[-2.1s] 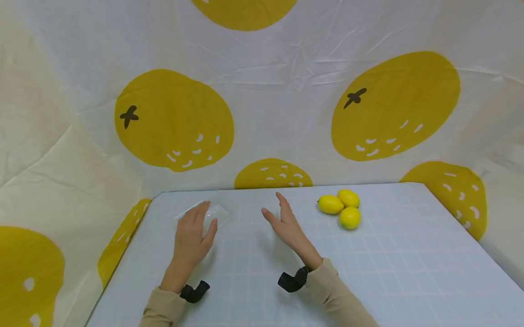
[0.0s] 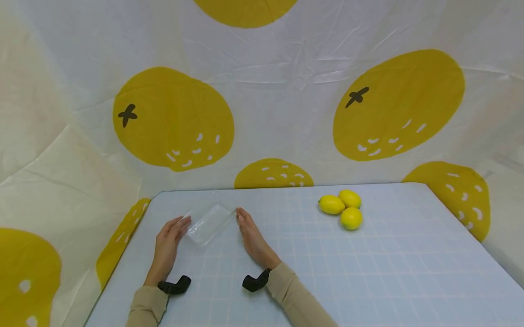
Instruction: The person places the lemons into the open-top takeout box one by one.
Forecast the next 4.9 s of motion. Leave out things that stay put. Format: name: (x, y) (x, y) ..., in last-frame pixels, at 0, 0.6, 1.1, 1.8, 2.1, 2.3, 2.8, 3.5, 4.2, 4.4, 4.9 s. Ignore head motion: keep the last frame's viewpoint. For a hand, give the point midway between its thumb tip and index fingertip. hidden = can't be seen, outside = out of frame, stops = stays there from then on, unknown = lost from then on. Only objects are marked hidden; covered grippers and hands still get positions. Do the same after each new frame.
clear plastic takeout box: (210, 223) (217, 225) (224, 225) (246, 226) (254, 227) (260, 228) (275, 228) (288, 227) stops
left hand: (178, 221) (186, 224) (194, 225) (219, 233) (230, 236) (237, 238) (255, 241) (269, 237) (266, 237) (266, 236) (260, 232)

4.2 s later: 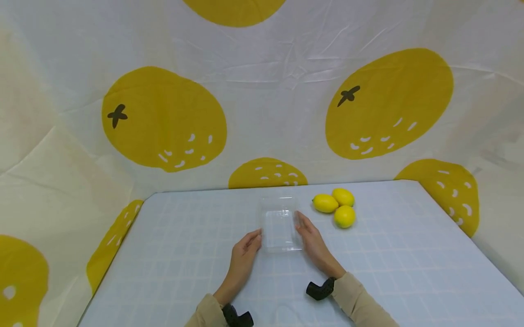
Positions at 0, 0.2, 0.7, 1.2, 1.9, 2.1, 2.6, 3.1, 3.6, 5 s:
yellow lemon: (345, 216) (345, 216) (345, 216) (345, 216) (345, 216) (345, 216) (344, 217) (343, 217) (340, 219) (327, 222)
left hand: (260, 236) (260, 236) (254, 231) (257, 226) (266, 233) stops
right hand: (297, 220) (297, 219) (306, 216) (315, 217) (355, 206) (354, 208) (346, 212) (345, 216) (340, 220) (325, 224)

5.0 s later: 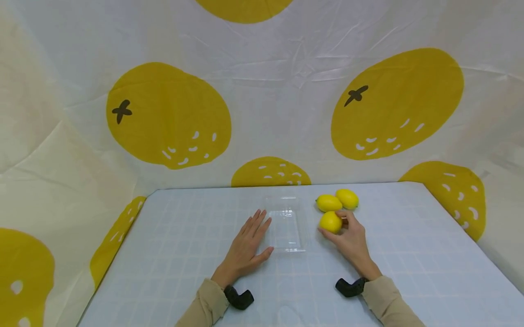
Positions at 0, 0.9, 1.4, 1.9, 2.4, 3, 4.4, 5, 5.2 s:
yellow lemon: (331, 223) (304, 198) (287, 204) (278, 213) stops
right hand: (329, 224) (303, 197) (280, 202) (274, 213) (274, 214) (274, 214) (276, 216) (295, 200) (310, 195)

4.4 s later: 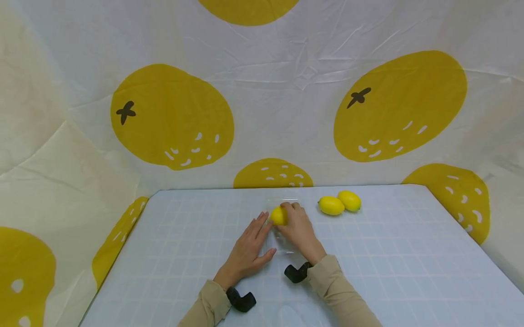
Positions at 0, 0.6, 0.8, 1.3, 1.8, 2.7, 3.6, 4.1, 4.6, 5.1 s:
yellow lemon: (331, 205) (331, 205) (331, 205) (330, 204) (327, 205) (327, 211) (327, 218) (327, 217) (328, 216) (326, 207)
right hand: (278, 218) (297, 202) (312, 196) (331, 201) (324, 205) (322, 213) (325, 218) (327, 218) (328, 217) (326, 207)

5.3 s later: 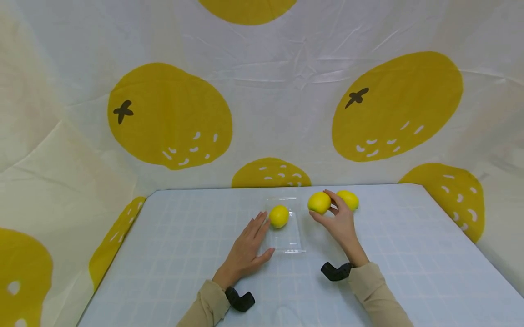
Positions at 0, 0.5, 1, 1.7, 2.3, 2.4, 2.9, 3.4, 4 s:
yellow lemon: (319, 203) (297, 213) (292, 222) (292, 229) stops
right hand: (318, 202) (296, 212) (289, 224) (289, 229) (289, 229) (289, 229) (294, 222) (330, 191) (348, 201)

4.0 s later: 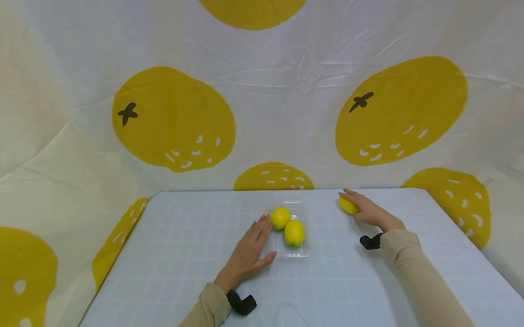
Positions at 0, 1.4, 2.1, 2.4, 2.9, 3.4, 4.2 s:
yellow lemon: (349, 204) (353, 210) (345, 200) (337, 197) (312, 210) (288, 233) (281, 241)
right hand: (351, 205) (351, 212) (340, 200) (332, 198) (307, 212) (282, 236) (274, 242)

